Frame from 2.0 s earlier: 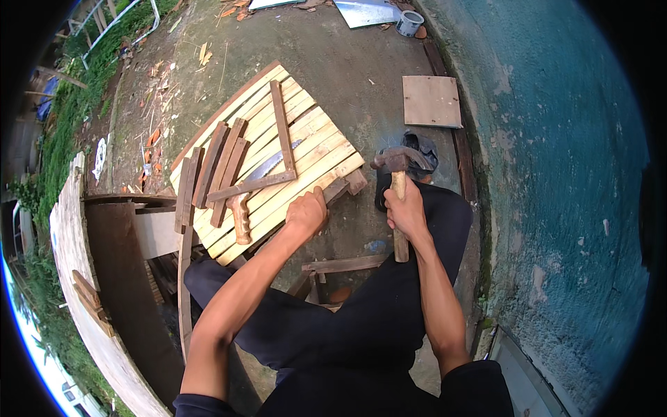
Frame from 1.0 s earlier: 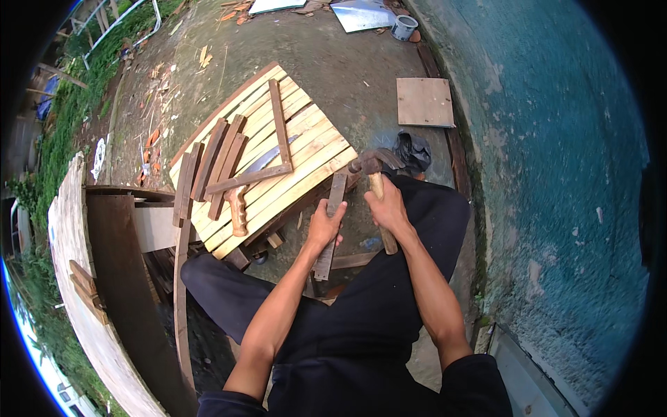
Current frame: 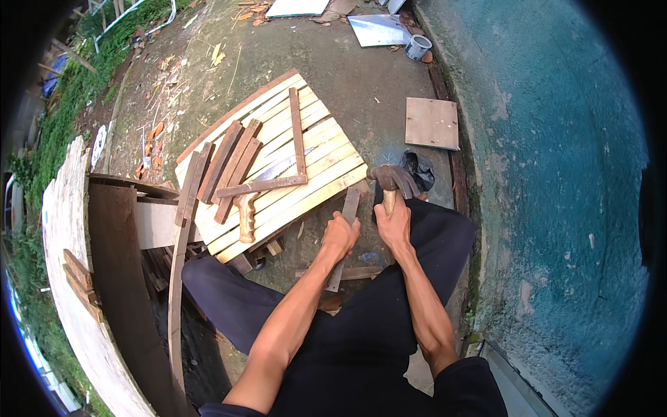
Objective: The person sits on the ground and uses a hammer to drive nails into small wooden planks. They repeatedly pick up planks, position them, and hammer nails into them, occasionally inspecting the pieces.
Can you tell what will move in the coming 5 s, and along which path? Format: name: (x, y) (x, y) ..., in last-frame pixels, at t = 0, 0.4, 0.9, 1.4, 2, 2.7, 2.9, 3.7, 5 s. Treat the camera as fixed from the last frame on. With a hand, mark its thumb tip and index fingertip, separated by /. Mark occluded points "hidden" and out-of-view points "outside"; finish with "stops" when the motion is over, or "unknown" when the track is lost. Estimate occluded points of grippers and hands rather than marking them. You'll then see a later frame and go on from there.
claw hammer with wooden handle: (390, 200) (394, 203) (376, 207) (376, 200) (373, 200) (371, 206) (399, 202) (405, 294) (412, 259)
short dark wooden plank: (343, 238) (342, 238) (343, 240) (339, 239) (333, 237) (332, 241) (333, 267) (303, 269) (317, 270)
left hand: (358, 219)/(340, 222) (358, 219)/(340, 220) (356, 220)/(336, 219) (355, 220)/(337, 223) (353, 219)/(334, 223) (348, 224)/(330, 224) (352, 258)/(334, 255) (292, 261)/(317, 230) (297, 307)/(297, 265)
right hand: (376, 207)/(383, 195) (376, 205)/(384, 195) (373, 209)/(374, 202) (370, 206)/(377, 197) (368, 205)/(373, 192) (367, 212)/(374, 197) (389, 208)/(393, 196) (393, 312)/(393, 301) (369, 250)/(390, 231)

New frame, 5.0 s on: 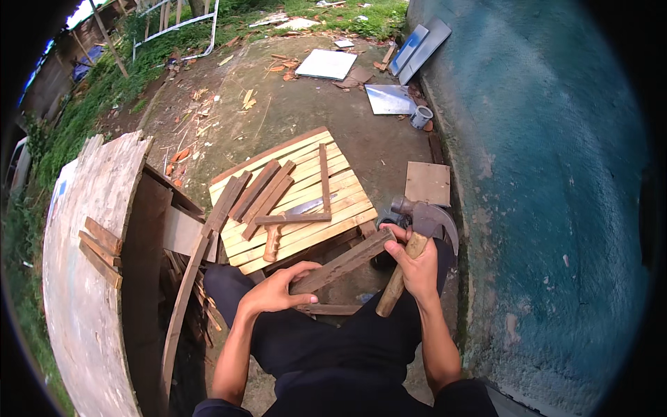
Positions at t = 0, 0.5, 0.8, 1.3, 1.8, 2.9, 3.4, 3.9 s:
claw hammer with wooden handle: (413, 251) (385, 236) (397, 246) (390, 240) (387, 241) (380, 246) (375, 250) (384, 249)
short dark wooden plank: (343, 263) (336, 204) (341, 203) (337, 205) (337, 204) (330, 230) (356, 266) (352, 269)
left hand: (320, 296)/(322, 264) (311, 172)/(316, 185) (328, 173)/(330, 181) (319, 178)/(325, 186) (321, 177)/(323, 185) (304, 220)/(312, 225) (353, 304)/(347, 285) (352, 270)/(354, 280)
right hand: (384, 244)/(398, 233) (372, 230)/(375, 231) (388, 236)/(393, 236) (382, 232)/(386, 232) (379, 238)/(383, 232) (369, 236)/(372, 241) (361, 241)/(368, 240) (373, 238)/(376, 241)

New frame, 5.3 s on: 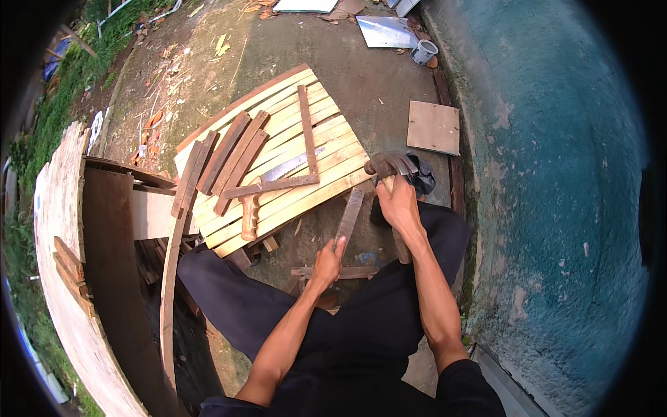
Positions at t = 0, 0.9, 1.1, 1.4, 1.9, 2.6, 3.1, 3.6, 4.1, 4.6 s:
claw hammer with wooden handle: (391, 188) (395, 181) (376, 202) (390, 201) (389, 204) (437, 198) (402, 315) (371, 359) (371, 362) (364, 369)
short dark wooden plank: (342, 236) (336, 234) (336, 233) (336, 234) (333, 234) (332, 258) (308, 248) (292, 269) stops
left hand: (343, 238)/(341, 243) (338, 231)/(336, 241) (339, 232)/(335, 240) (336, 232)/(335, 242) (334, 231)/(332, 244) (323, 258)/(335, 270) (287, 263)/(322, 257) (266, 298)/(305, 280) (267, 303)/(302, 287) (267, 295)/(298, 281)
right hand: (381, 184)/(390, 183) (384, 178)/(391, 171) (368, 200)/(375, 199) (381, 195)/(382, 195) (381, 199)/(387, 197) (422, 191)/(428, 194) (379, 329)/(391, 327) (348, 379)/(364, 373) (347, 381)/(368, 378) (348, 396)/(347, 387)

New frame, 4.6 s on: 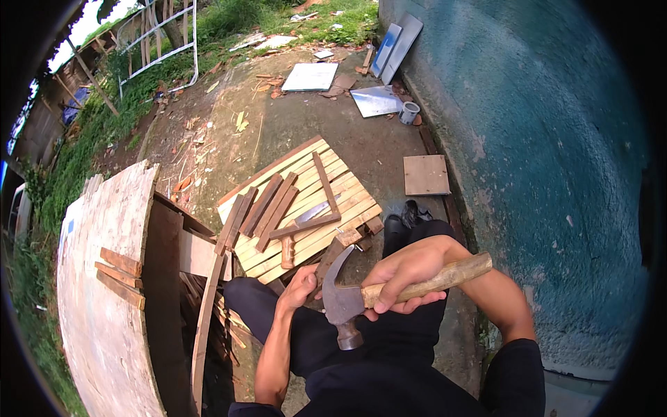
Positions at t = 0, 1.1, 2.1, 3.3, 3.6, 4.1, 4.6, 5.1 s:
claw hammer with wooden handle: (388, 292) (412, 216) (405, 238) (352, 240) (349, 237) (372, 209) (368, 201) (371, 197)
short dark wooden plank: (327, 263) (345, 253) (350, 263) (310, 261) (313, 261) (330, 240) (331, 246) (334, 246)
left hand: (313, 276)/(332, 280) (343, 266)/(338, 267) (354, 288)/(342, 269) (305, 275)/(296, 264) (310, 275)/(299, 266) (325, 247)/(318, 240) (329, 257)/(317, 250) (332, 259)/(319, 252)
right hand: (380, 310)/(379, 322) (394, 201)/(399, 218) (380, 228)/(405, 238) (359, 260)/(368, 253) (369, 261)/(371, 244) (385, 214)/(387, 210) (387, 198)/(387, 197) (394, 190)/(392, 189)

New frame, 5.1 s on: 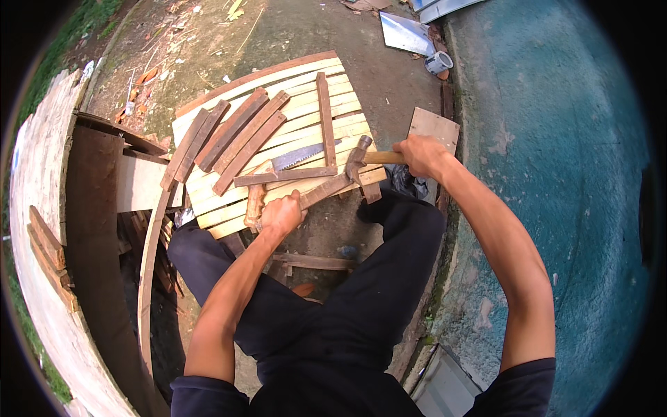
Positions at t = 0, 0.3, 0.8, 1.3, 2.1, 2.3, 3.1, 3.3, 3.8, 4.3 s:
claw hammer with wooden handle: (379, 157) (366, 154) (358, 157) (369, 150) (389, 169) (390, 171) (403, 158) (396, 165) (403, 192) (396, 205)
short dark wooden plank: (312, 197) (309, 203) (317, 218) (331, 223) (321, 194) (326, 192) (327, 195) (322, 194) (322, 201) (323, 195)
left hand: (306, 213)/(292, 199) (306, 215)/(296, 207) (308, 234)/(313, 236) (335, 246)/(331, 245) (322, 209)/(302, 194) (325, 205)/(311, 191) (328, 208)/(318, 190) (327, 203)/(320, 185) (316, 210)/(324, 192) (323, 206)/(324, 185)
right hand: (412, 161)/(409, 158) (393, 159)/(388, 149) (378, 155)/(375, 142) (390, 150)/(383, 138) (418, 174)/(412, 166) (419, 169)/(415, 162) (419, 187)/(409, 183) (394, 193)/(397, 194) (390, 189)/(392, 191) (386, 201)/(389, 201)

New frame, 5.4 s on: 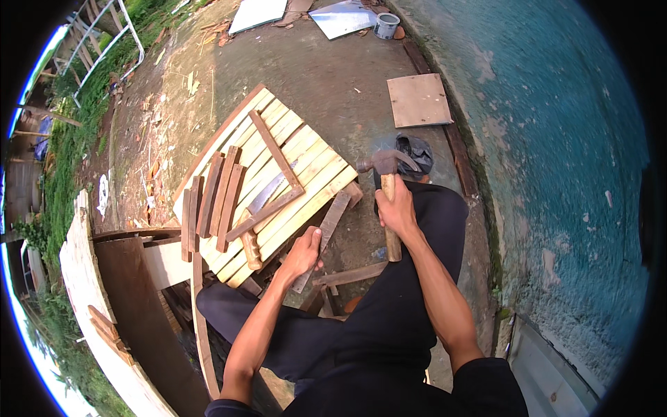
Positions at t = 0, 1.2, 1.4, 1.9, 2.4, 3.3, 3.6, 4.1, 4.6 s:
claw hammer with wooden handle: (389, 189) (371, 202) (378, 188) (371, 199) (380, 182) (383, 199) (377, 198) (366, 204) (373, 191)
short dark wooden plank: (322, 239) (345, 245) (345, 244) (343, 238) (338, 243) (341, 243) (345, 244) (349, 240) (350, 237)
left hand: (319, 230)/(322, 239) (339, 237)/(339, 247) (341, 234)/(341, 244) (338, 231)/(338, 242) (336, 230)/(334, 241) (352, 238)/(332, 239) (356, 235)/(336, 236) (358, 235)/(343, 239) (360, 233)/(345, 239)
right hand: (378, 192)/(383, 187) (368, 209)/(374, 193) (368, 204)/(376, 187) (365, 205)/(372, 190) (372, 191)/(381, 177) (375, 206)/(378, 195) (370, 205)/(375, 191) (364, 213)/(367, 191) (363, 206)/(367, 190)

